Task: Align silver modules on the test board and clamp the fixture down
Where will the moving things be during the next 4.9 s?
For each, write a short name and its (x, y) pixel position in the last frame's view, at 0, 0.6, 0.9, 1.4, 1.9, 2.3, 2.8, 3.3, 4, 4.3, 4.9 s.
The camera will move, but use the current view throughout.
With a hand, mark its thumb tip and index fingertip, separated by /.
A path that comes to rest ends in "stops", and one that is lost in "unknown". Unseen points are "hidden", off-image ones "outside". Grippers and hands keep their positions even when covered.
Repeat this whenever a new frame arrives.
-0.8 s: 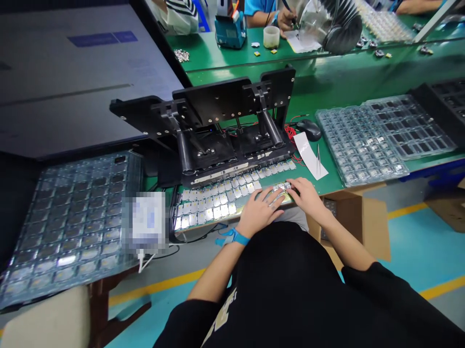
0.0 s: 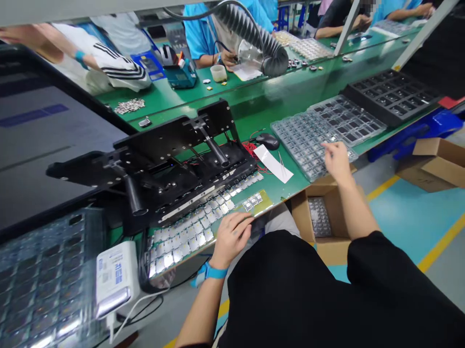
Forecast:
small silver module: hidden hidden (333, 158) (264, 192) stops
small silver module: hidden hidden hidden hidden hidden hidden (333, 144) (269, 188) stops
left hand: (248, 225)/(254, 219) (269, 225)/(271, 209) (270, 224)/(271, 208) (269, 223)/(271, 208) stops

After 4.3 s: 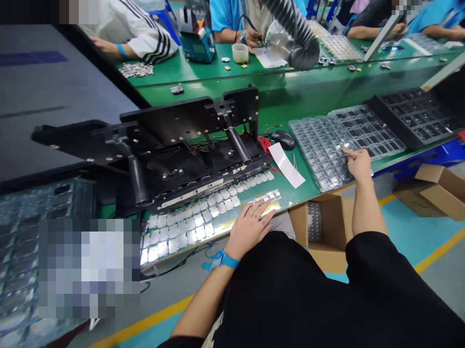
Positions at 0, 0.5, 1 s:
small silver module: (344, 150) (352, 150) (284, 188)
right hand: (350, 156)/(345, 152) (346, 151)/(348, 148) (285, 190)/(283, 185)

